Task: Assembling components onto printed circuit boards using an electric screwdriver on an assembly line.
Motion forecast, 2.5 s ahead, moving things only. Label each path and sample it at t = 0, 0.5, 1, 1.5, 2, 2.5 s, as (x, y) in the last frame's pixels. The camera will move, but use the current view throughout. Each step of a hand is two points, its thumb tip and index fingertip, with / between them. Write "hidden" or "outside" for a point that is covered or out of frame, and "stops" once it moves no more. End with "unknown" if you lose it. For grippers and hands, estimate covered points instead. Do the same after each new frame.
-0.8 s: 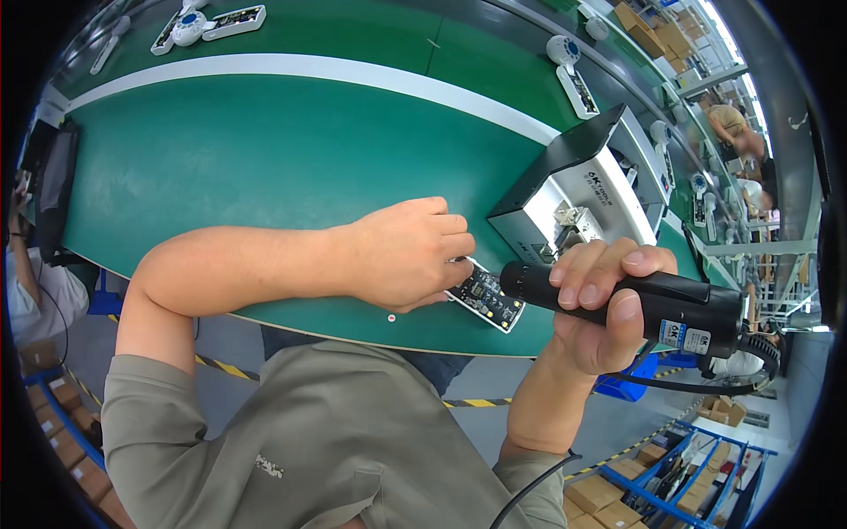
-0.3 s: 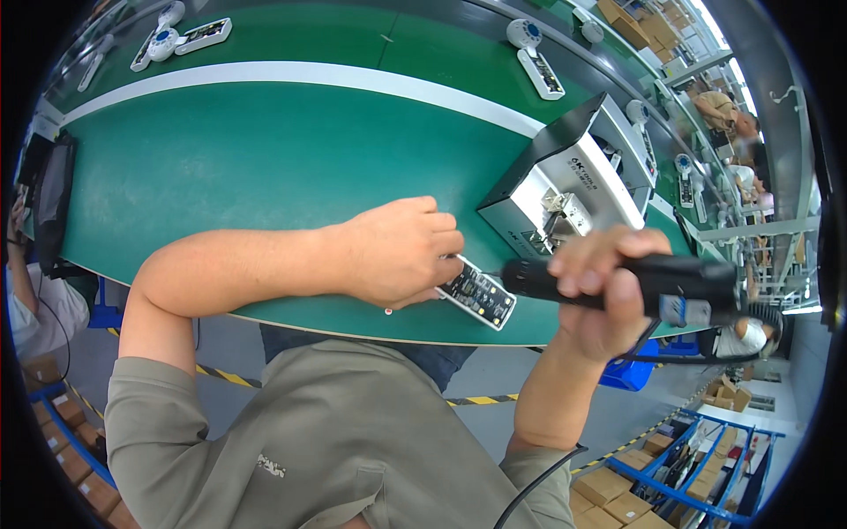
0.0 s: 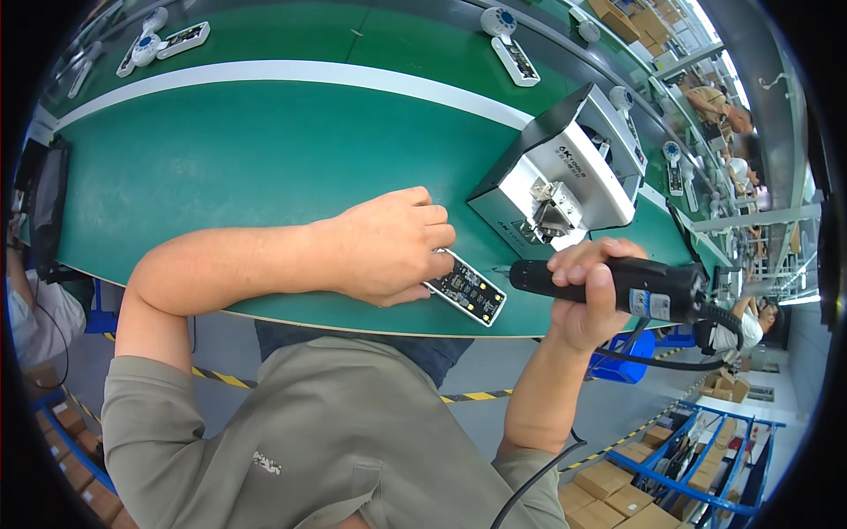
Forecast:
black electric screwdriver: (603, 284) (625, 340) (618, 360) (624, 358) (617, 331) (656, 317)
left hand: (417, 285)/(434, 263) (452, 284)/(459, 273) (454, 283)/(451, 280) (438, 284)/(456, 265) (418, 280)/(436, 261) (422, 283)/(435, 263)
right hand: (607, 275)/(617, 243) (663, 363)/(686, 305) (658, 406)/(697, 339) (642, 379)/(665, 328) (623, 322)/(637, 291) (674, 307)/(682, 281)

